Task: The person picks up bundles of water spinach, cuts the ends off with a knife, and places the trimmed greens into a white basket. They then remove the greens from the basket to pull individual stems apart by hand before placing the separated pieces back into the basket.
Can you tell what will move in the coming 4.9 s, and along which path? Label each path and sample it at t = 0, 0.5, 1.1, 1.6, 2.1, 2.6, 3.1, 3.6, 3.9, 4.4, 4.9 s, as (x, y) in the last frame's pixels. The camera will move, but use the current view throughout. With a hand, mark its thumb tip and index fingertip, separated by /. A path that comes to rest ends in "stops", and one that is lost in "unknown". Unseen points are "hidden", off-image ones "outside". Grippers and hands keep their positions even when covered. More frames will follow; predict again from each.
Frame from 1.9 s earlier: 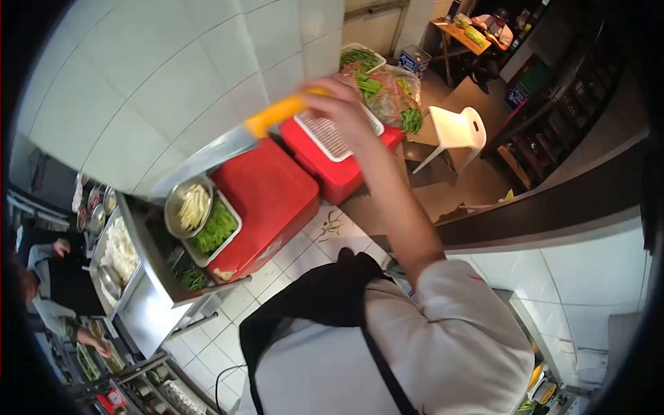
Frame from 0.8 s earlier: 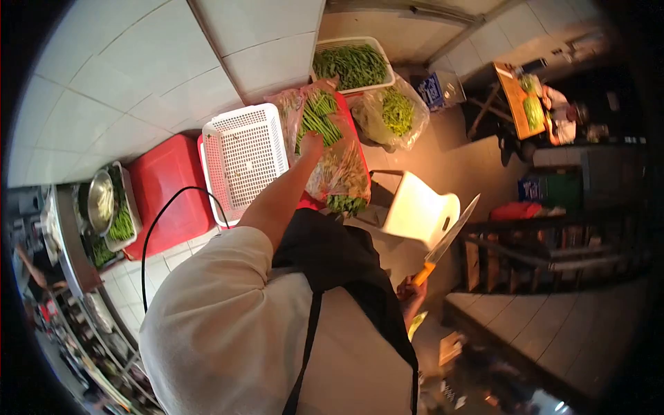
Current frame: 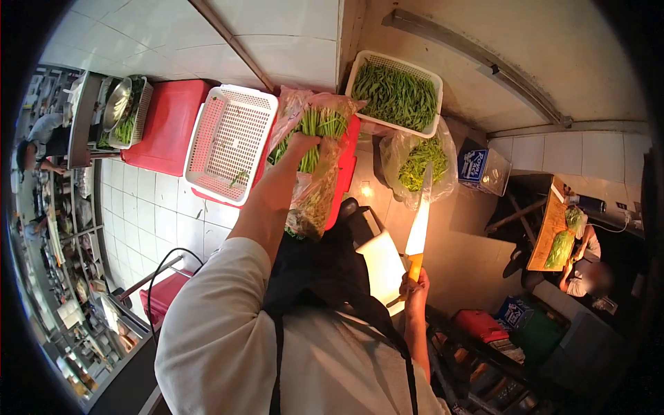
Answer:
yellow-handled knife: (419, 228) (386, 210) (376, 153) (362, 119) (242, 174) (223, 160) (223, 149) (217, 132) (227, 164) (233, 176) (216, 164)
small bunch of water spinach: (309, 143) (301, 145) (258, 121) (166, 139) (229, 169) (223, 156) (229, 172) (221, 143) (234, 135) stops
left hand: (317, 142)/(306, 138) (309, 142)/(309, 142) (272, 112)/(274, 123) (111, 143)/(124, 152) (207, 209)/(212, 201) (204, 184)/(211, 178) (226, 196)/(237, 194) (222, 186)/(220, 174) (223, 175)/(219, 174) (218, 176)/(218, 176) (211, 178)/(207, 175)
right hand: (408, 281)/(409, 275) (385, 273)/(387, 261) (402, 206)/(397, 194) (401, 168)/(394, 158) (270, 189)/(274, 179) (237, 185)/(244, 179) (216, 177)/(223, 170) (219, 156)/(230, 156) (244, 178)/(257, 172) (249, 189)/(257, 181) (233, 176)/(243, 170)

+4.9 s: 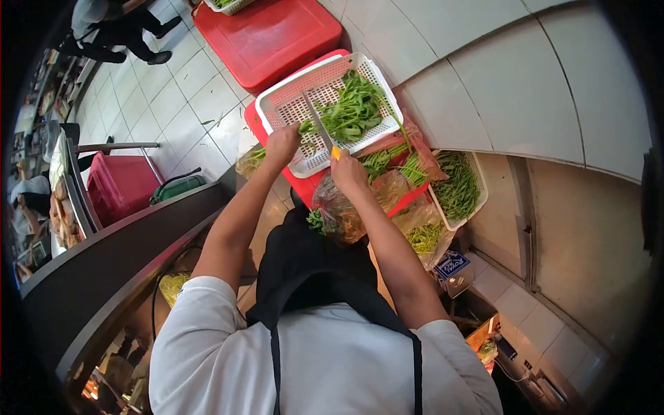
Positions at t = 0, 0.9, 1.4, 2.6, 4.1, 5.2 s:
yellow-handled knife: (323, 132) (421, 214) (458, 310) (447, 264) (456, 254) (422, 222)
small bunch of water spinach: (349, 114) (371, 127) (408, 150) (349, 111) (304, 122) (304, 122)
water spinach root ends: (251, 161) (299, 180) hidden hidden (423, 235) (423, 235)
left hand: (299, 135)/(298, 129) (363, 156)/(356, 165) (474, 255)/(476, 235) (327, 132)/(323, 121) (407, 150)/(410, 141) (372, 164)/(374, 162)
right hand: (332, 159)/(343, 161) (405, 250)/(403, 252) (442, 318)/(437, 319) (435, 288)/(432, 291) (448, 279)/(448, 284) (423, 253)/(427, 254)

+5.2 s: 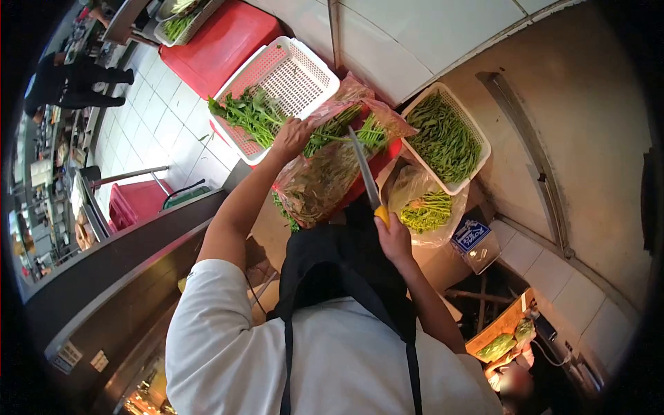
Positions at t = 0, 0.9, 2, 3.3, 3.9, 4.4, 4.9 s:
yellow-handled knife: (369, 183) (323, 184) (384, 217) (433, 252) (384, 178) (372, 176) (372, 172)
large bundle of water spinach: (340, 164) (340, 164) (340, 164) (357, 154) stops
pink translucent plastic bag: (327, 171) (315, 177) (331, 167) (332, 173) (298, 175) stops
left hand: (306, 133)/(309, 131) (304, 158)/(302, 157) (332, 156)/(329, 155) (353, 167)/(349, 151) (357, 172)/(346, 161) (355, 169)/(342, 152) (352, 167)/(343, 152)
right hand: (377, 218)/(386, 220) (322, 207)/(334, 210) (374, 249)/(374, 255) (423, 277)/(421, 283) (399, 207)/(408, 202) (390, 201)/(396, 198) (389, 197)/(395, 194)

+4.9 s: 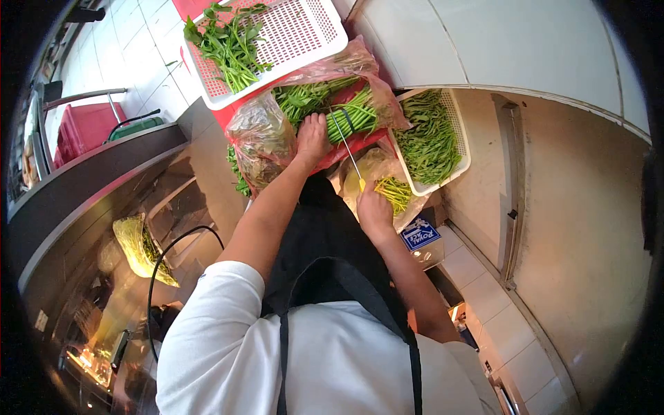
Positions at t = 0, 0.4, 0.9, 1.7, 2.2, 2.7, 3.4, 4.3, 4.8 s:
yellow-handled knife: (351, 156) (350, 157) (348, 152) (347, 149) (347, 143) (349, 156) (352, 167) (356, 194) (357, 194)
large bundle of water spinach: (335, 127) (334, 126) (333, 126) (331, 126) (330, 125) (328, 123) (326, 128) (318, 131) (312, 133)
right hand: (362, 189)/(369, 188) (362, 191)/(367, 190) (356, 182)/(363, 181) (357, 178)/(363, 178) (355, 170)/(363, 169) (366, 199)/(370, 197) (373, 219)/(376, 217) (366, 232)/(371, 231) (369, 230)/(371, 229)

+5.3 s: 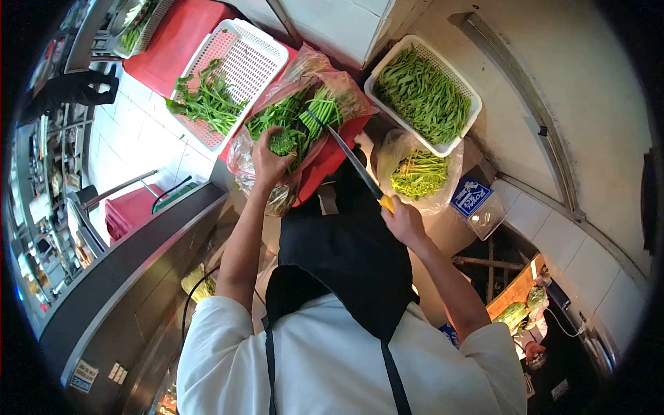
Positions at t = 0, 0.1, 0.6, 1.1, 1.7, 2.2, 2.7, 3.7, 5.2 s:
yellow-handled knife: (357, 166) (344, 164) (296, 105) (309, 101) (304, 107) (305, 116) (278, 111) (279, 132) (227, 129)
large bundle of water spinach: (282, 143) (282, 143) (286, 142) (288, 146) (289, 151) (275, 149) (261, 161) (261, 147) (245, 196)
pink translucent plastic bag: (254, 176) (254, 176) (254, 176) (274, 180) (273, 185) (280, 188) (284, 184) (264, 186) (264, 153)
left hand: (293, 149)/(280, 129) (293, 149)/(281, 129) (296, 147)/(288, 121) (298, 153)/(303, 127) (294, 159)/(302, 140) (276, 168)/(277, 151) (255, 182)/(253, 166) (265, 124)/(258, 112) (251, 229)/(249, 212)
right hand: (383, 208)/(392, 203) (366, 198)/(376, 195) (312, 141)/(316, 130) (308, 142)/(308, 133) (307, 152)/(308, 137) (319, 148)/(327, 140) (299, 138)/(301, 130) (288, 173)/(289, 163) (252, 146)/(255, 132)

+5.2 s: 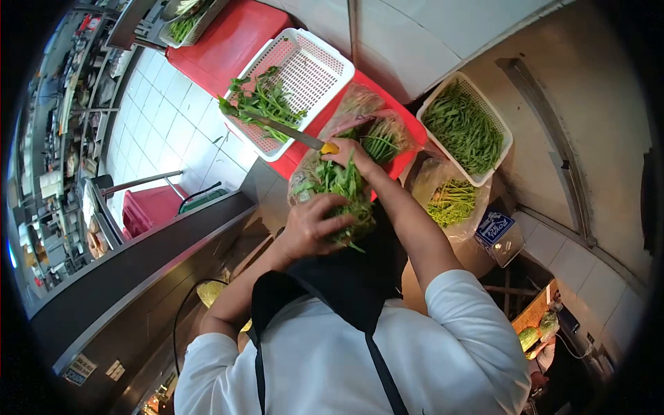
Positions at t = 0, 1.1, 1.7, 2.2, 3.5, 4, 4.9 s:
yellow-handled knife: (298, 136) (380, 132) (376, 172) (360, 132) (262, 77) (336, 103) (540, 231)
large bundle of water spinach: (337, 202) (210, 71) (268, 89) (268, 89) (240, 93) (260, 93) (260, 93)
pink translucent plastic bag: (327, 166) (340, 176) stops
left hand: (342, 236)/(350, 217) (223, 68)/(220, 47) (313, 117)/(322, 109) (282, 97)/(268, 91) (267, 101)/(262, 106) (295, 154)/(285, 145) (314, 184)/(305, 178)
right hand: (323, 157)/(325, 144) (372, 164)/(374, 157) (365, 204)/(365, 199) (360, 166)/(369, 167) (278, 99)/(283, 94) (346, 133)/(354, 131) (510, 247)/(510, 249)

